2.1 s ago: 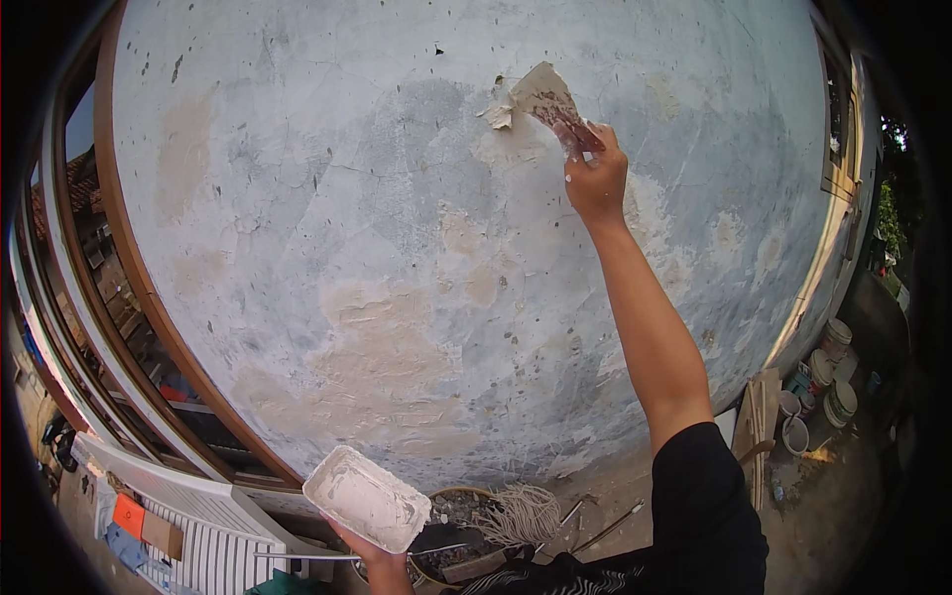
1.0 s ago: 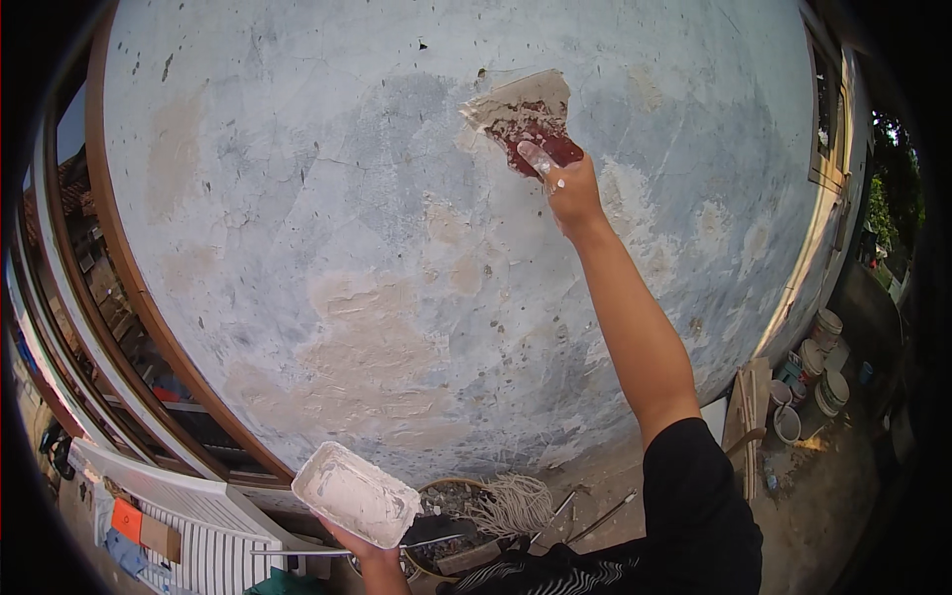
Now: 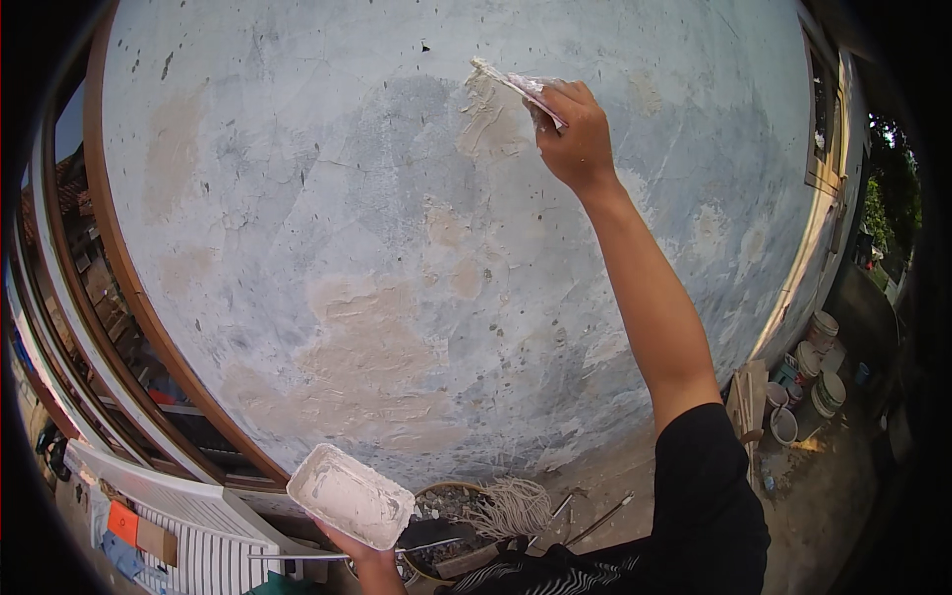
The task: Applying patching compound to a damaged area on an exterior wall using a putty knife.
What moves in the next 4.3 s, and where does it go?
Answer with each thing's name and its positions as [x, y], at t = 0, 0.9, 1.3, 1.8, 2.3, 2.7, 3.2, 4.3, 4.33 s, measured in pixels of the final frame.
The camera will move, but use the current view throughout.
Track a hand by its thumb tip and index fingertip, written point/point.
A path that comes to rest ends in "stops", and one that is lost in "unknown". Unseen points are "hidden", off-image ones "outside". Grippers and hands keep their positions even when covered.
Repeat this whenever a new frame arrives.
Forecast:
red putty knife: [518, 86] [536, 70] [470, 78] [510, 83] [468, 195] [472, 19] [392, 105] [452, 16] [450, 19]
left hand: [308, 511]/[325, 476] [314, 506]/[331, 474] [317, 503]/[333, 471] [321, 497]/[338, 467] unknown
right hand: [535, 109]/[534, 104] [542, 105]/[550, 73] [517, 89]/[501, 84] [540, 107]/[526, 87] [502, 195]/[491, 185] [482, 43]/[475, 22] [421, 122]/[411, 115] [478, 25]/[469, 12] [476, 29]/[468, 16]

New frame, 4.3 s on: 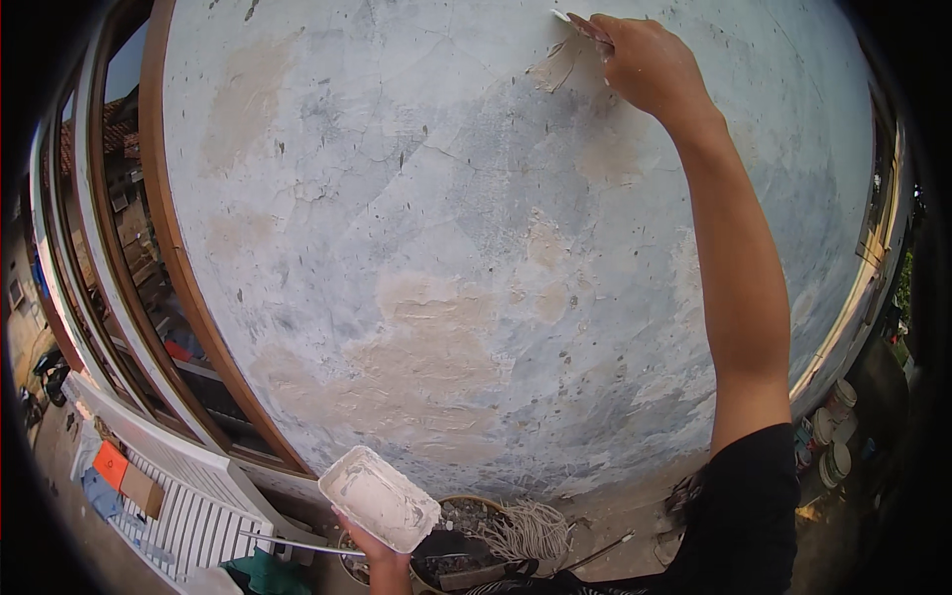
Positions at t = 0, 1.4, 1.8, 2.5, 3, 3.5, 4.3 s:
red putty knife: [583, 28] [566, 73] [491, 201] [454, 374] [357, 226] [359, 230] [351, 228]
white plastic tub of patching compound: [379, 498] [388, 508] [387, 512] [413, 507] [332, 522] [302, 506] [276, 506]
left hand: [331, 505]/[352, 474] [340, 514]/[362, 482] [338, 519]/[363, 487] [356, 513]/[391, 478] [285, 532]/[305, 497] [258, 507]/[280, 478] [238, 508]/[256, 482]
right hand: [610, 46]/[600, 30] [593, 99]/[573, 80] [528, 208]/[514, 197] [464, 371]/[461, 350] [369, 230]/[381, 210] stops

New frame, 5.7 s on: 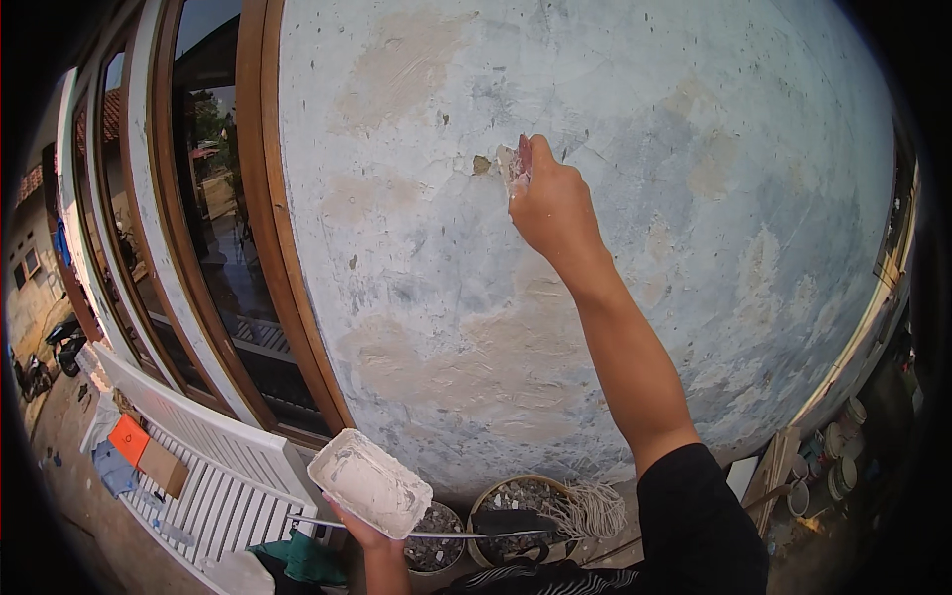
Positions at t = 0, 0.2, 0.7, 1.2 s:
red putty knife: [515, 165] [505, 161] [496, 178] [497, 188]

